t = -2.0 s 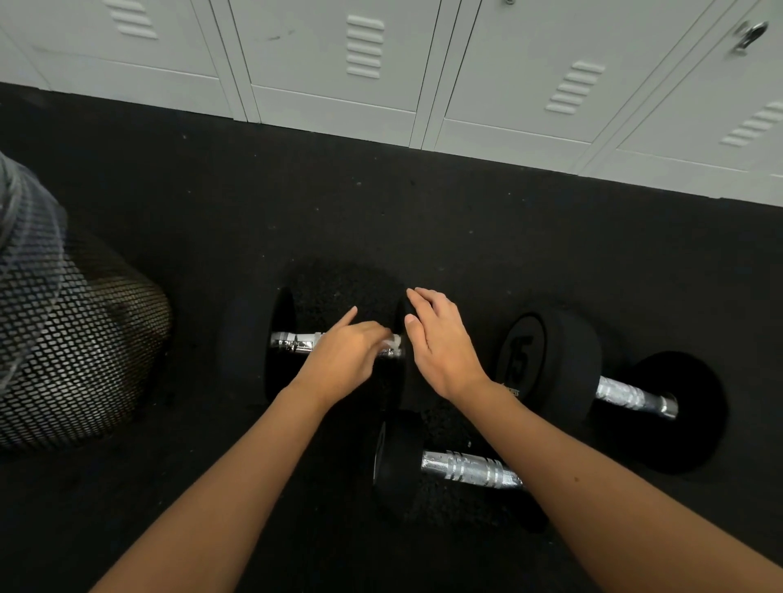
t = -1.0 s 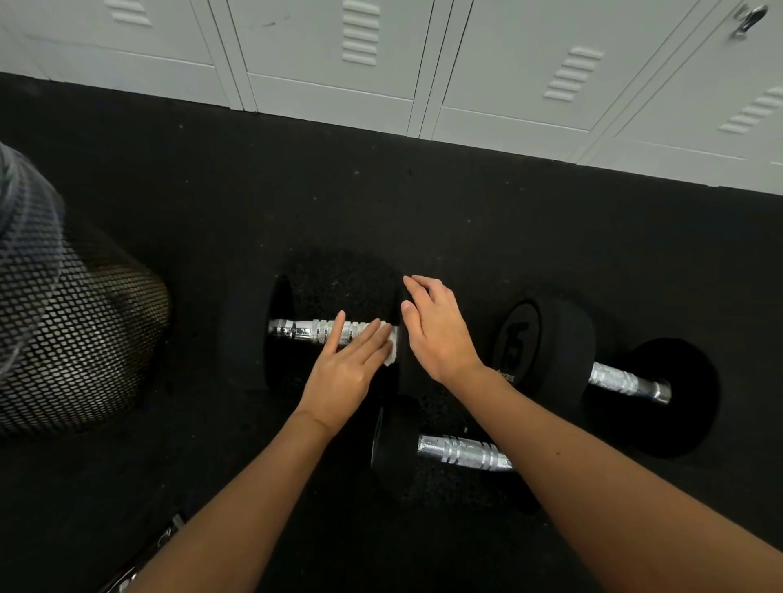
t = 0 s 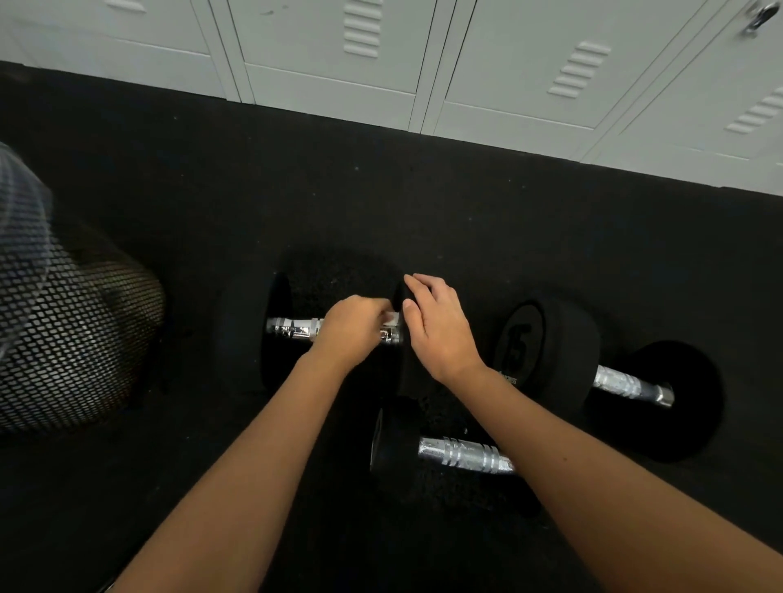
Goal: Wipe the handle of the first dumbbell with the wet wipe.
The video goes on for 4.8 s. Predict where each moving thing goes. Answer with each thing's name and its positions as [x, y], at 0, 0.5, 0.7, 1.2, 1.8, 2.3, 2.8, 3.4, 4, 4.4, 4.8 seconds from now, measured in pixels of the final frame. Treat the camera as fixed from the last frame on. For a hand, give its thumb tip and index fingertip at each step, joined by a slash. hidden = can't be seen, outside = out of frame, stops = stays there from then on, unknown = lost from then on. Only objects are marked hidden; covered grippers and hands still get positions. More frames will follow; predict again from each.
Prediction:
white wet wipe: [390, 320] [379, 339] [383, 348] [383, 338] [387, 354] [386, 376] [367, 351] [372, 357] [373, 351] [377, 345] [378, 346]
left hand: [384, 311]/[390, 315] [352, 355]/[375, 328] [348, 359]/[376, 336] [353, 355]/[378, 328] [356, 367]/[384, 345] [373, 388]/[385, 365] [375, 354]/[375, 352] [374, 365]/[373, 357] [372, 359]/[372, 352] [375, 350]/[374, 349] [378, 349]/[376, 350]

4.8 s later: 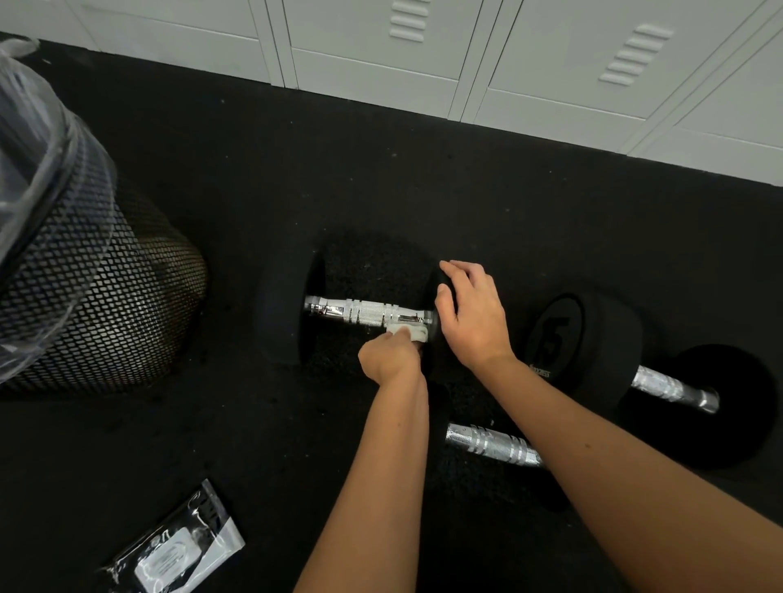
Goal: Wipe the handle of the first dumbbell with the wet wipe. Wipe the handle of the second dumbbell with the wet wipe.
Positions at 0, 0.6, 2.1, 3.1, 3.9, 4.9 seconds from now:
white wet wipe: [409, 330] [408, 334] [408, 316] [339, 294] [463, 366] [451, 420]
left hand: [409, 333]/[407, 334] [408, 339]/[409, 334] [374, 350]/[400, 317] [336, 327]/[342, 314] [452, 362]/[450, 353] [423, 380]/[406, 383]
right hand: [442, 284]/[444, 261] [441, 283]/[443, 259] [442, 286]/[444, 260] [442, 284]/[444, 260] [473, 353]/[467, 352] [467, 425]/[444, 406]

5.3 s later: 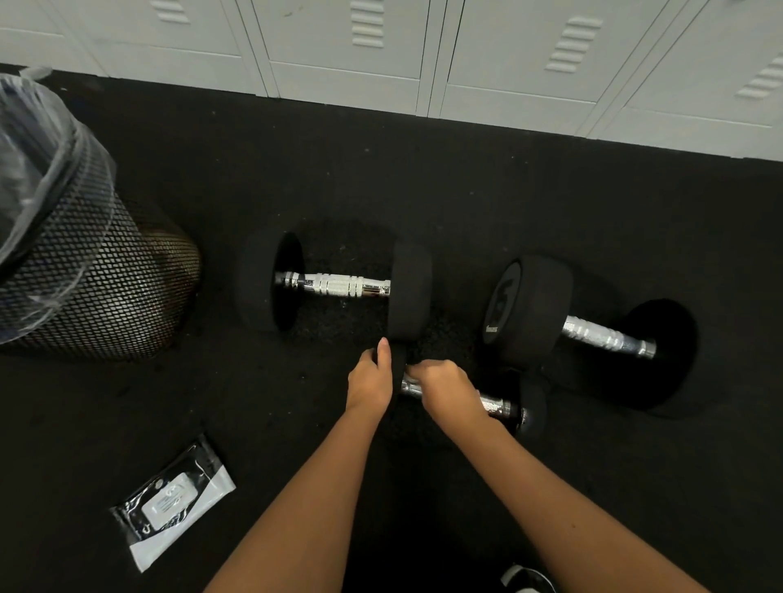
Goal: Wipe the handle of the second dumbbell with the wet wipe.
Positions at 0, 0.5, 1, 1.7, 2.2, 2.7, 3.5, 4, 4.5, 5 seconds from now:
white wet wipe: [411, 375] [413, 375] [415, 374] [420, 380] [410, 389] [413, 381] [421, 373] [412, 370] [414, 405] [414, 402]
left hand: [382, 337]/[375, 346] [380, 337]/[378, 347] [380, 337]/[383, 351] [392, 354]/[377, 336] [398, 362]/[395, 339] [393, 365]/[392, 335] stops
right hand: [427, 387]/[405, 373] [434, 388]/[411, 375] [428, 371]/[414, 368] [453, 433]/[425, 393] [436, 444]/[411, 408] [439, 426]/[415, 391] [438, 368]/[417, 367] [420, 398]/[408, 371] [431, 451]/[411, 419] [415, 403]/[416, 398]

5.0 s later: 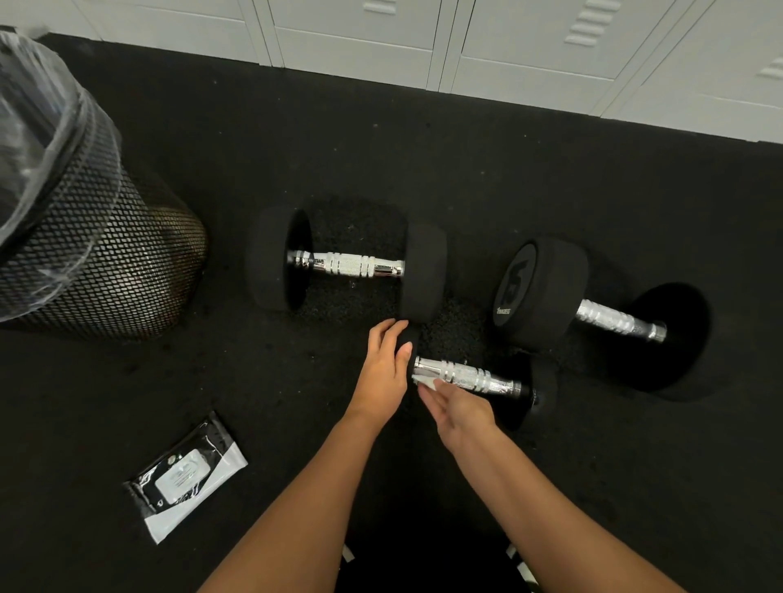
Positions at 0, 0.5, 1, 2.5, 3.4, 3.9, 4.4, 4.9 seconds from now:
white wet wipe: [426, 381] [422, 378] [419, 382] [435, 347] [425, 367] [470, 351] [438, 359] [462, 363]
left hand: [405, 341]/[406, 318] [405, 340]/[407, 318] [405, 341]/[406, 318] [406, 341]/[407, 318] [406, 341]/[407, 319] [408, 340]/[408, 317] [405, 332]/[380, 322] [407, 332]/[382, 321]
right hand: [427, 383]/[428, 378] [416, 379]/[424, 374] [413, 385]/[421, 373] [442, 367]/[433, 351] [448, 418]/[424, 390] [486, 355]/[473, 348] [451, 370]/[432, 351] [483, 392]/[459, 369]

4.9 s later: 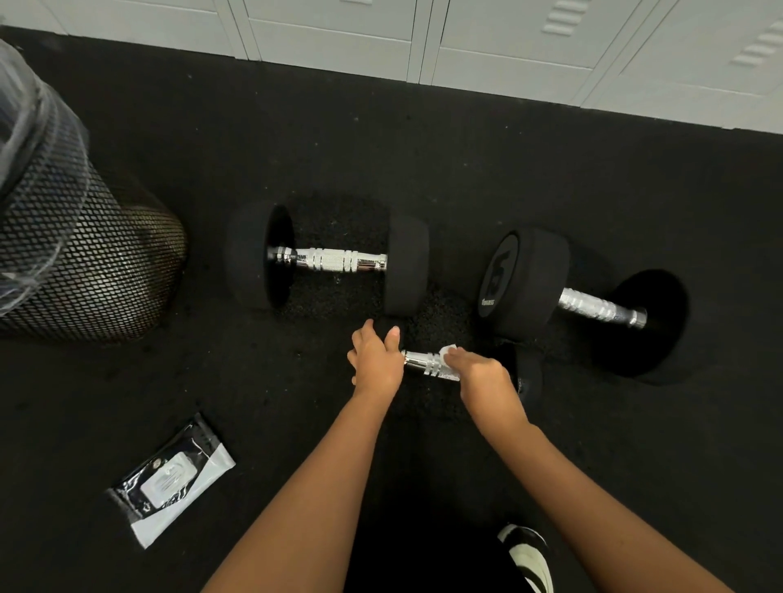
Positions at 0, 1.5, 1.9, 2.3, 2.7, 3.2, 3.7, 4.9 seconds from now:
white wet wipe: [448, 355] [435, 364] [447, 362] [434, 361] [447, 360] [446, 369] [451, 375] [433, 380]
right hand: [469, 382]/[445, 361] [473, 420]/[436, 381] [477, 412]/[447, 377] [470, 413]/[439, 376] [476, 417]/[443, 375] [478, 420]/[443, 380] [473, 423]/[449, 387] [432, 386]/[430, 384]

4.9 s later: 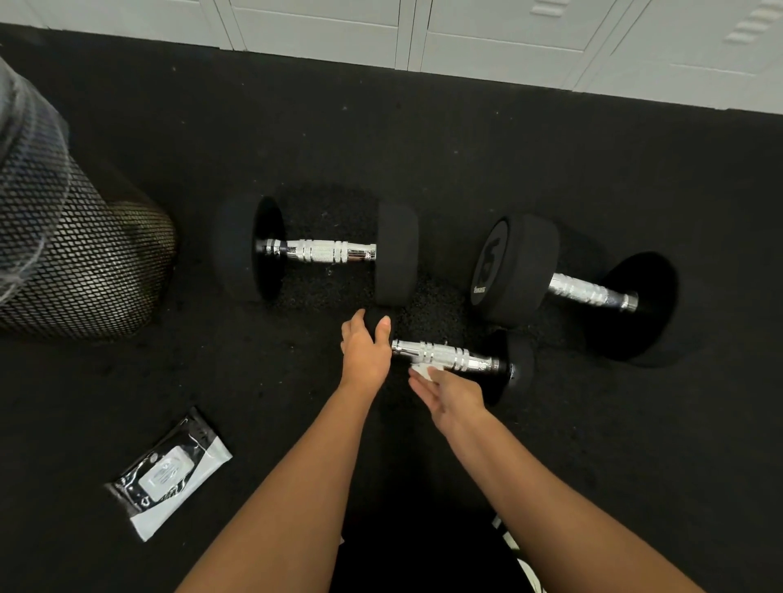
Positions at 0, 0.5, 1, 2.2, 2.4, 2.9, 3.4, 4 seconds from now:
white wet wipe: [426, 369] [436, 376] [421, 369] [424, 368] [434, 367] [438, 366] [445, 375] [418, 370]
right hand: [425, 374]/[424, 372] [436, 380]/[434, 367] [422, 369]/[417, 358] [429, 375]/[417, 365] [439, 375]/[429, 367] [446, 374]/[435, 366] [446, 379]/[439, 372] [421, 369]/[415, 358]

